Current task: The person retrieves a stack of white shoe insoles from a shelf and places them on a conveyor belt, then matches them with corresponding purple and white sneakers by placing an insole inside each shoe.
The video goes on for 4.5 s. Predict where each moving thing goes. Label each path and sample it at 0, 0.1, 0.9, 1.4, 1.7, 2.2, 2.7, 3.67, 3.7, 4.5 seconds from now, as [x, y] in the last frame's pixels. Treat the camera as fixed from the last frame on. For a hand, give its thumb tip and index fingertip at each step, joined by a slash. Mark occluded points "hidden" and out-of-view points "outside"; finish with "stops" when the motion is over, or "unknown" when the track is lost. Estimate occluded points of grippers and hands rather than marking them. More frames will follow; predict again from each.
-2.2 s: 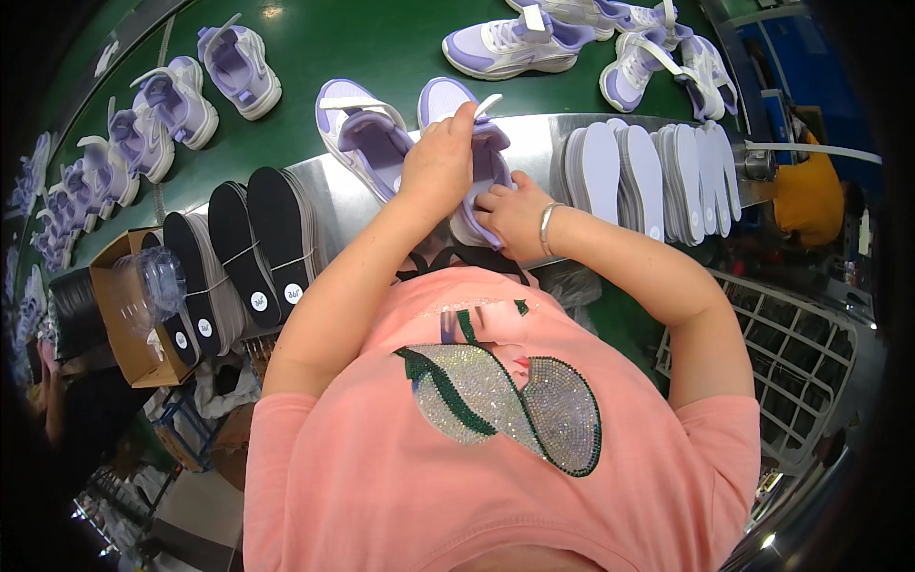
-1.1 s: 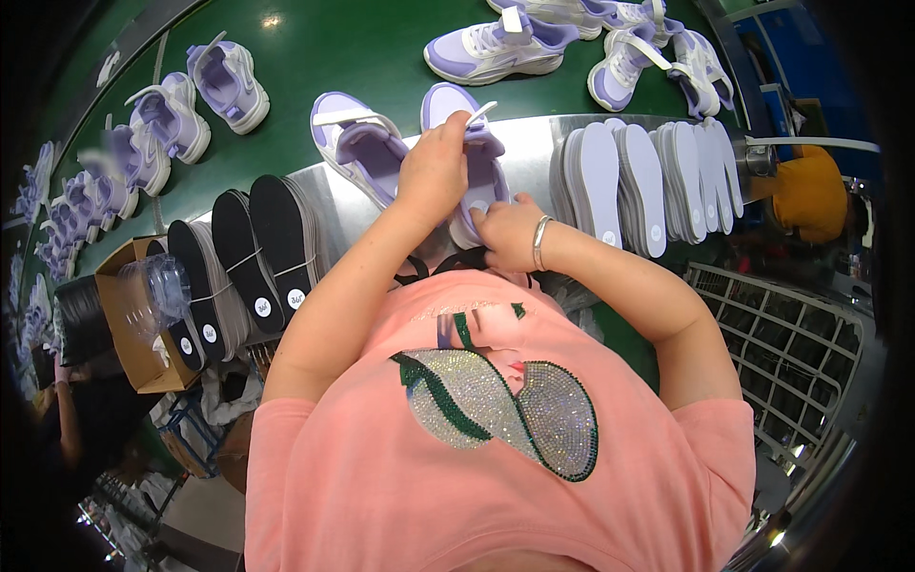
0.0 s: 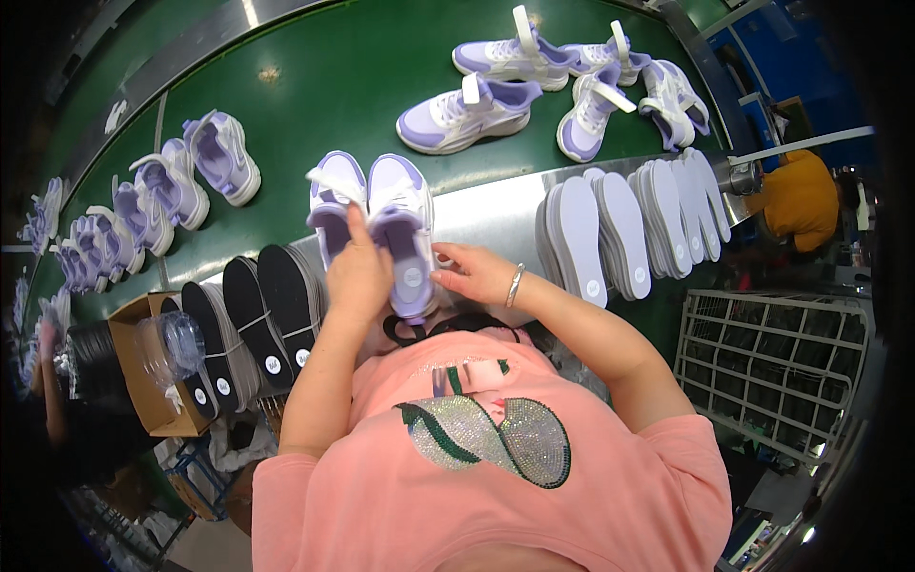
purple and white sneaker: [337, 207] [316, 193] [263, 138] stops
purple and white sneaker: [402, 229] [391, 219] [319, 122] stops
purple and white sneaker: [466, 116] [466, 116] [476, 61] [425, 197] [436, 215] [448, 218] [431, 213] [450, 211] [450, 211] [475, 214]
purple and white sneaker: [512, 60] [512, 60] [509, 48] [486, 174] [530, 173] stops
white insole: [407, 269] [375, 259] [321, 130] [321, 130] [321, 130] [321, 130] [321, 130] hidden hidden hidden
white insole: [580, 237] [580, 237] [580, 237] [580, 237] [590, 230] [600, 194] [473, 222] [479, 216] [479, 216] hidden
left hand: [384, 249]/[345, 206] [352, 230]/[316, 190] [406, 212]/[393, 188] [451, 211]/[413, 179] [449, 197]/[433, 179] [452, 179]/[436, 172] [437, 209]/[415, 172] [463, 216]/[446, 186] [463, 216]/[447, 187] [479, 218]/[464, 187]
right hand: [438, 276]/[436, 251] [455, 227]/[454, 207] [505, 92]/[521, 80] [483, 261]/[491, 242] [580, 239]/[593, 227] [604, 238]/[616, 233] [507, 256]/[507, 245] [494, 242]/[494, 235] [494, 242]/[495, 235] [507, 257]/[498, 250]

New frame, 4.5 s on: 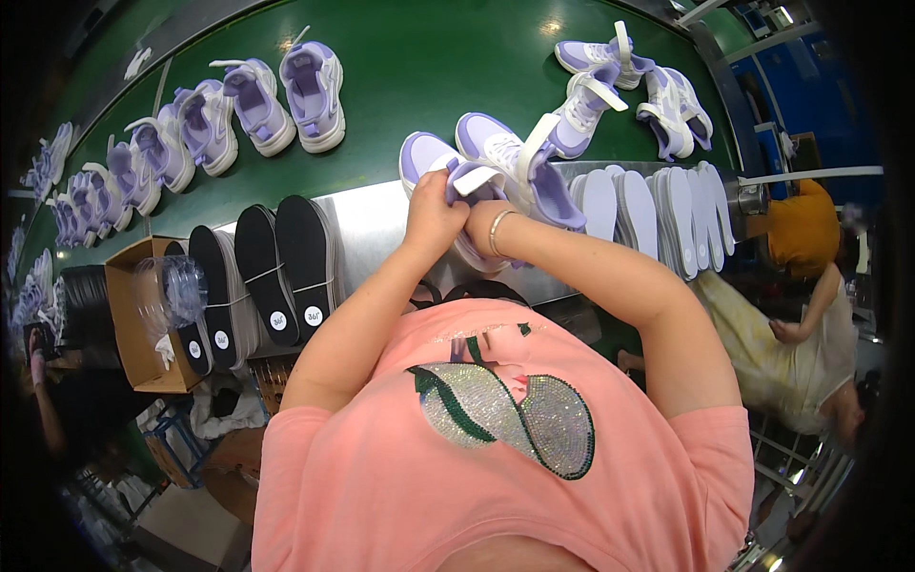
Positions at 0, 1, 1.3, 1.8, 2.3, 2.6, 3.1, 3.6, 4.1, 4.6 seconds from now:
purple and white sneaker: [450, 193] [464, 196] [474, 196] [444, 191] [498, 171] stops
purple and white sneaker: [518, 169] [518, 169] [518, 169] [518, 169] [530, 187] [531, 194] [527, 196] [530, 193] [535, 194] [545, 196]
white insole: hidden [490, 233] [497, 225] [458, 220] [516, 197] stops
white insole: [639, 212] [639, 212] [639, 212] [639, 212] [666, 207] [666, 211] [586, 237] [575, 207] stops
left hand: [458, 200]/[447, 169] [463, 216]/[461, 185] [469, 207]/[466, 178] [425, 166]/[431, 155] [551, 176]/[538, 140] [544, 169]/[529, 150] [550, 186]/[534, 179] [550, 183]/[536, 176] [551, 180]/[540, 174] [556, 181]/[546, 173]
right hand: [484, 245]/[477, 237] [503, 251]/[495, 228] [521, 268]/[509, 243] [544, 231]/[547, 214] [621, 217]/[634, 202] [655, 232]/[674, 225] [565, 230]/[570, 228] [578, 240]/[581, 232] [561, 228]/[556, 219] [581, 244]/[582, 238]

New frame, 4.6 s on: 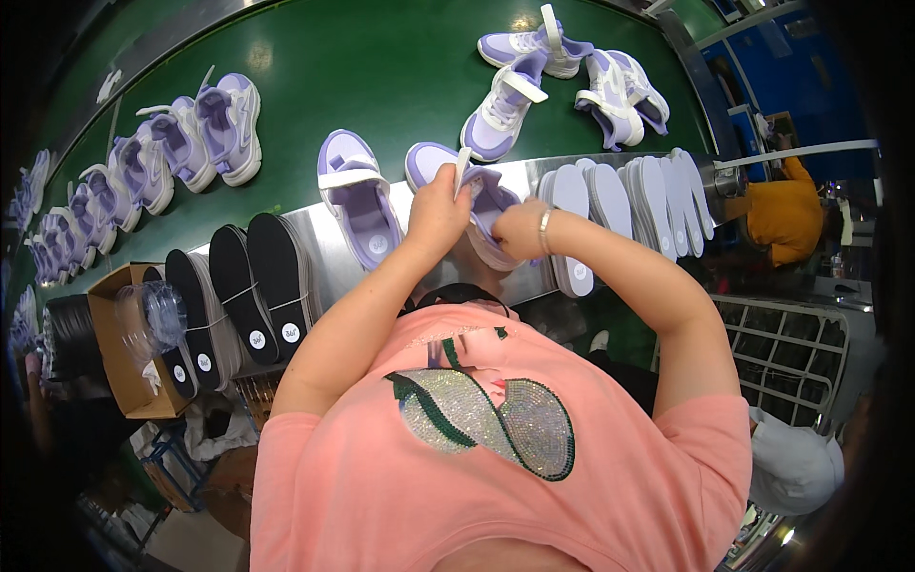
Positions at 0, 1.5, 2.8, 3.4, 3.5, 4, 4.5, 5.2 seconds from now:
purple and white sneaker: [357, 197] [357, 197] [299, 66] [295, 95] stops
purple and white sneaker: [466, 203] [489, 211] [359, 67] [354, 80] stops
purple and white sneaker: [506, 106] [506, 106] [498, 121] [511, 69] [491, 67] [475, 182] [481, 206] [479, 206]
purple and white sneaker: [533, 51] [533, 51] [528, 51] [538, 34] [533, 44] [535, 144] [564, 169] [564, 169]
white insole: [489, 214] [518, 234] [362, 82] [358, 88] [358, 88] [358, 88] hidden hidden
white insole: [612, 200] [612, 200] [612, 200] [612, 200] [612, 200] [612, 200] [640, 198] [639, 175]
clear plastic sticker film: [152, 319] [152, 319] [152, 319] [166, 344] [164, 346] [182, 340] [182, 315] [187, 335]
left hand: [467, 188]/[457, 180] [262, 218]/[264, 192] [330, 71]/[317, 31] [182, 333]/[181, 345] [182, 337]/[172, 347] [175, 331]/[154, 304] [170, 326]/[149, 311] [495, 170]/[485, 166]
right hand: [505, 252]/[509, 244] [551, 220]/[550, 197] [551, 96]/[539, 78] [547, 82]/[566, 78] [525, 89]/[541, 87] [536, 220]/[543, 201] [609, 213]/[615, 202] [630, 209]/[641, 202]

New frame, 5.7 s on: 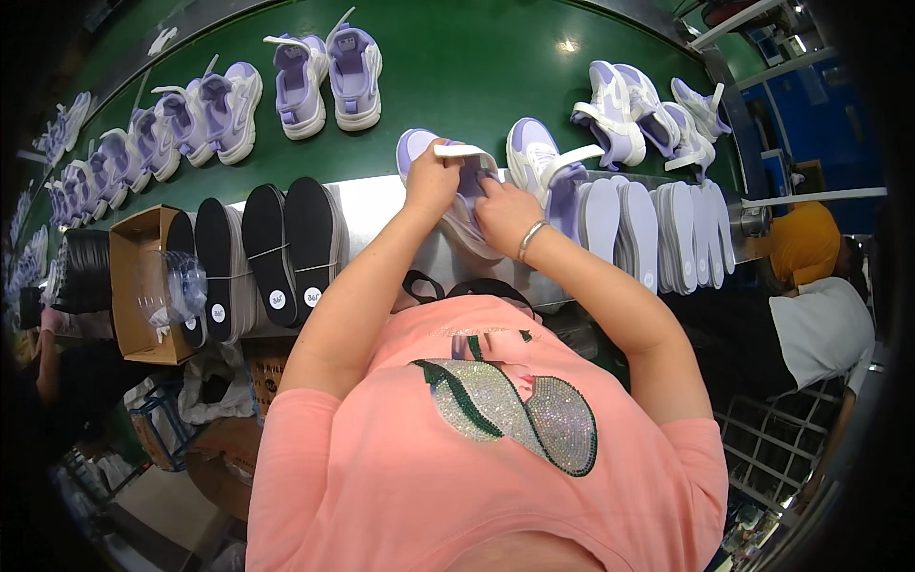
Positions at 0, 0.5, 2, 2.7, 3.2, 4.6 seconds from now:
purple and white sneaker: [455, 193] [463, 192] [485, 194] [493, 205] [465, 183] [465, 174]
white insole: [473, 193] [486, 202] [506, 214] [515, 226] [485, 206] [495, 192]
left hand: [463, 147]/[457, 150] [470, 192]/[465, 162] [493, 178]/[484, 172] [463, 155]/[480, 167] [446, 144]/[446, 147] [480, 221]/[478, 223]
right hand: [485, 221]/[489, 216] [505, 231]/[505, 223] [511, 248]/[510, 233] [505, 192]/[501, 190] [581, 217]/[580, 216] [571, 237]/[573, 213]

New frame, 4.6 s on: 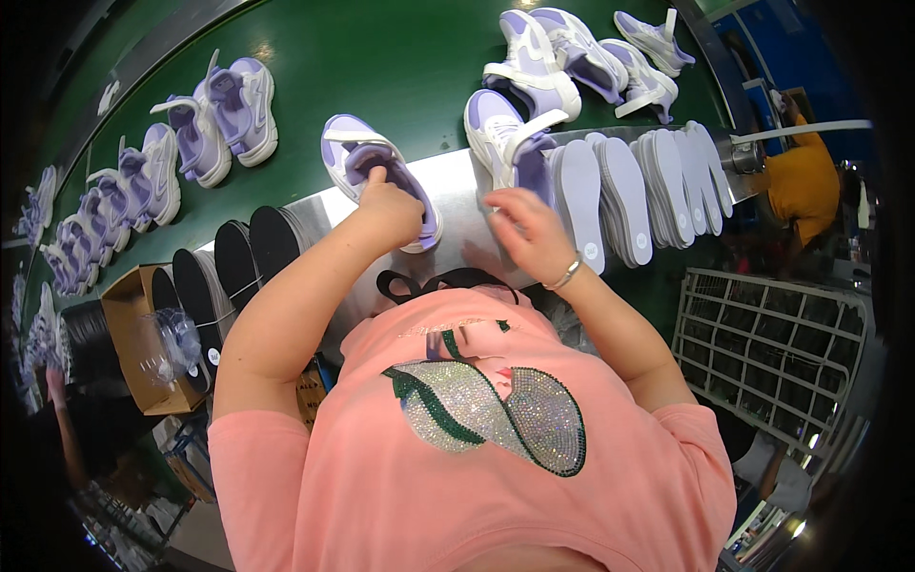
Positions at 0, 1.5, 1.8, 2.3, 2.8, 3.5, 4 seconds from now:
purple and white sneaker: [509, 147] [493, 172] [496, 174] [503, 174] [510, 173] [526, 184] [533, 183]
white insole: [405, 193] [386, 200] stops
white insole: [580, 200] [531, 186] [544, 191] [526, 181] [534, 179] [544, 211] [547, 208]
left hand: [400, 225]/[402, 226] [502, 148]/[484, 156] [499, 147]/[487, 153] [509, 149]/[496, 152] [515, 148]/[501, 151] [516, 135]/[516, 157] [486, 161]/[470, 146]
right hand: [493, 227]/[494, 198] [532, 206]/[540, 197] [576, 227]/[577, 210] [531, 204]/[533, 200] [544, 213]/[548, 211] [542, 164]/[535, 150] [573, 234]/[578, 210]

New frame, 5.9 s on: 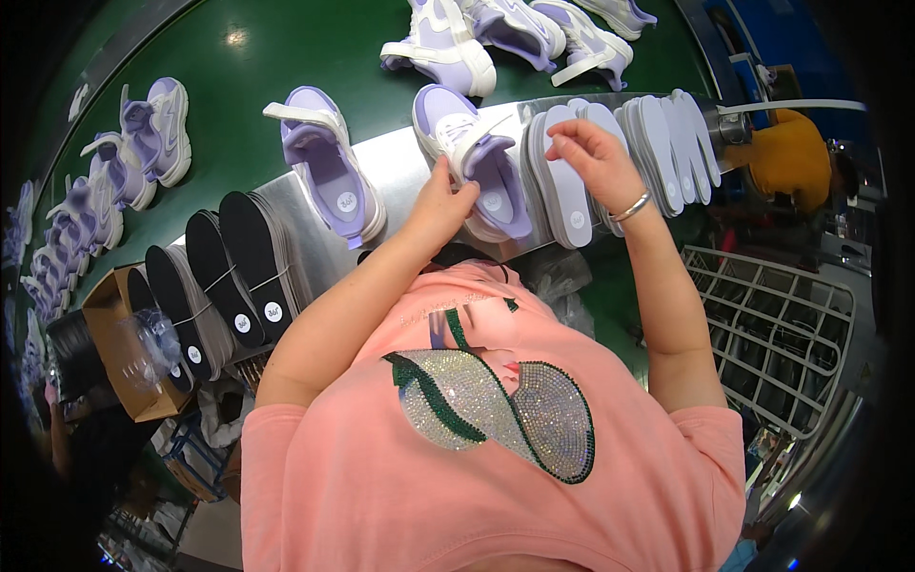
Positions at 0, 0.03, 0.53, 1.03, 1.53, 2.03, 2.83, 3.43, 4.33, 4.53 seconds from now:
purple and white sneaker: [327, 164] [327, 164] [307, 145] [215, 87] [208, 100] stops
purple and white sneaker: [469, 162] [469, 161] [384, 169] [278, 72] [269, 77] stops
purple and white sneaker: [443, 46] [443, 46] [443, 46] [443, 46] [436, 44] [426, 68] [428, 114] [422, 135] [402, 133] [407, 138]
purple and white sneaker: [515, 26] [515, 26] [515, 26] [515, 26] [515, 26] [488, 71] [502, 119] stops
purple and white sneaker: [586, 43] [586, 43] [586, 43] [581, 40] outside [571, 10] stops
white insole: [337, 186] [337, 186] [312, 177] hidden hidden hidden hidden hidden hidden hidden
white insole: [489, 189] [489, 189] [401, 196] hidden hidden hidden hidden hidden hidden hidden
white insole: [566, 186] [566, 186] [566, 186] [566, 186] [566, 186] [566, 186] [574, 146] [519, 134] [431, 144] [451, 148]
left hand: [475, 187]/[460, 162] [475, 188]/[459, 162] [381, 180]/[340, 124] [303, 60]/[283, 49] [446, 112]/[429, 116] [436, 135]/[415, 130] [474, 183]/[454, 174] [413, 97]/[407, 101] [402, 134]/[403, 105] [410, 136]/[409, 105]
right hand: [542, 160]/[539, 142] [543, 162]/[542, 143] [424, 204]/[428, 185] [601, 86]/[595, 57] outside [486, 104]/[491, 77] [570, 184]/[586, 146] [555, 176]/[561, 172] [446, 166]/[443, 150] [491, 170]/[487, 159]

